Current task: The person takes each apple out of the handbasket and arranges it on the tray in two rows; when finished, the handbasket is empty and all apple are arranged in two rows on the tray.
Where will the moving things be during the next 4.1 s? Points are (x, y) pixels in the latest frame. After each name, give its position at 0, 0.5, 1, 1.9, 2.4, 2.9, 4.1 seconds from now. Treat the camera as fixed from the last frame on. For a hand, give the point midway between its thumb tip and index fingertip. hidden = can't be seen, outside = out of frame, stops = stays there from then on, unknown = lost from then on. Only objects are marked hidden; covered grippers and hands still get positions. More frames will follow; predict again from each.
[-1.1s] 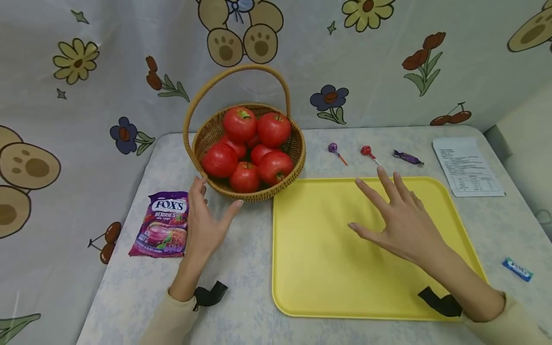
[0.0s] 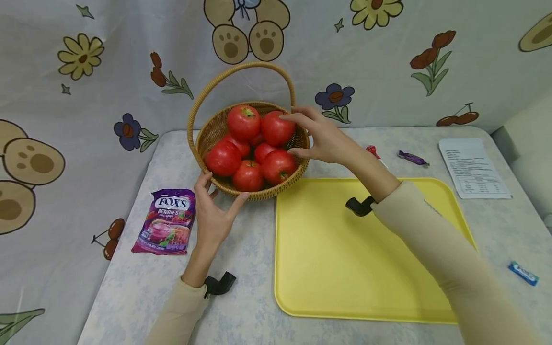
red apple: (277, 127) (277, 127) (274, 129) (278, 130) (290, 129) (321, 160) (319, 207)
right hand: (290, 136) (275, 134) (271, 133) (274, 134) (288, 137) (320, 172) (316, 216)

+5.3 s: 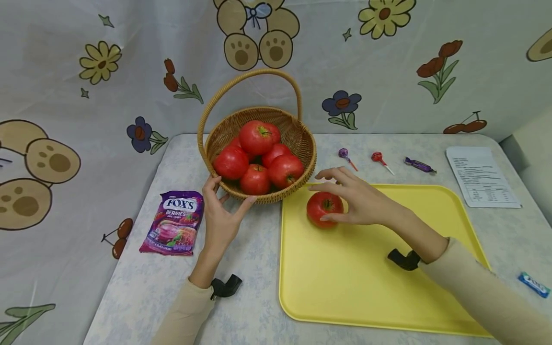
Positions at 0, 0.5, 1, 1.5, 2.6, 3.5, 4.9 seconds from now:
red apple: (255, 138) (255, 138) (255, 138) (254, 139) (262, 136) (335, 158) (363, 213)
right hand: (319, 206) (291, 158) (265, 139) (253, 142) (261, 140) (340, 167) (361, 220)

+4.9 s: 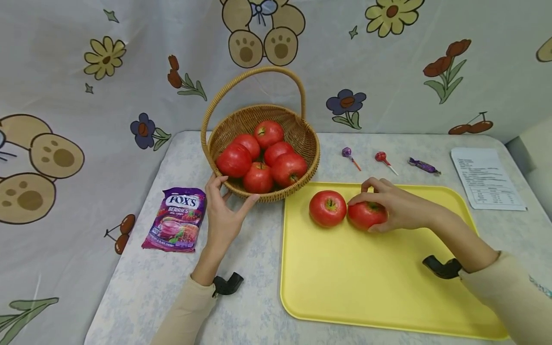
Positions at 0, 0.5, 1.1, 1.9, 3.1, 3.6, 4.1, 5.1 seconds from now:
red apple: (289, 169) (289, 169) (289, 169) (286, 169) (286, 163) (302, 147) (362, 164) (409, 213)
right hand: (364, 220) (363, 218) (360, 194) (286, 172) (287, 166) (305, 150) (367, 167) (413, 207)

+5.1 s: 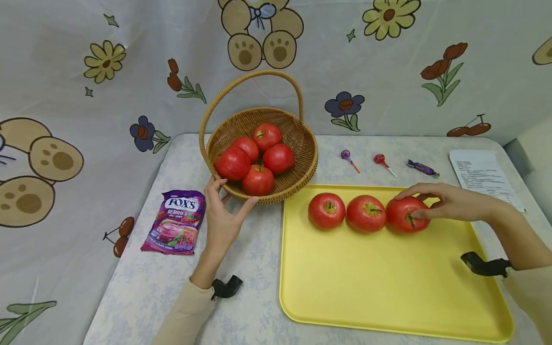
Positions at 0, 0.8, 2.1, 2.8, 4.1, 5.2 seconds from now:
red apple: (233, 163) (233, 163) (233, 163) (233, 163) (230, 163) (273, 149)

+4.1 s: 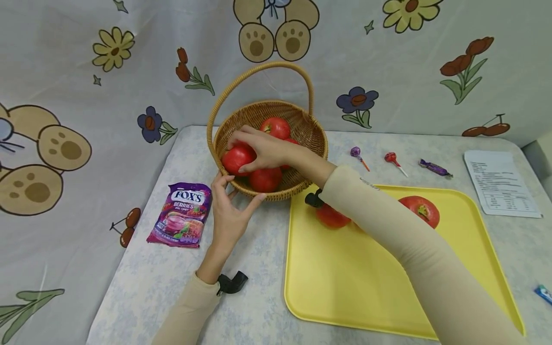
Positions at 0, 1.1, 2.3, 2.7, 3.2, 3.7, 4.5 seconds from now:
red apple: (239, 158) (283, 146) (412, 170) (442, 183) (477, 211) (465, 221) (463, 219)
right hand: (236, 161) (290, 149) (426, 180) (453, 192) (487, 220) (473, 232) (475, 230)

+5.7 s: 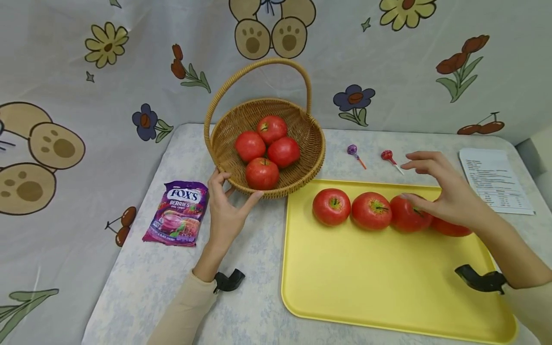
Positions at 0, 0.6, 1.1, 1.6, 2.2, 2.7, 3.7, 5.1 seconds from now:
red apple: (262, 173) (262, 173) (262, 173) (262, 174) (262, 175) (262, 175) (276, 160) (340, 218)
right hand: (408, 186) (333, 170) (274, 166) (261, 175) (261, 180) (262, 181) (274, 164) (343, 229)

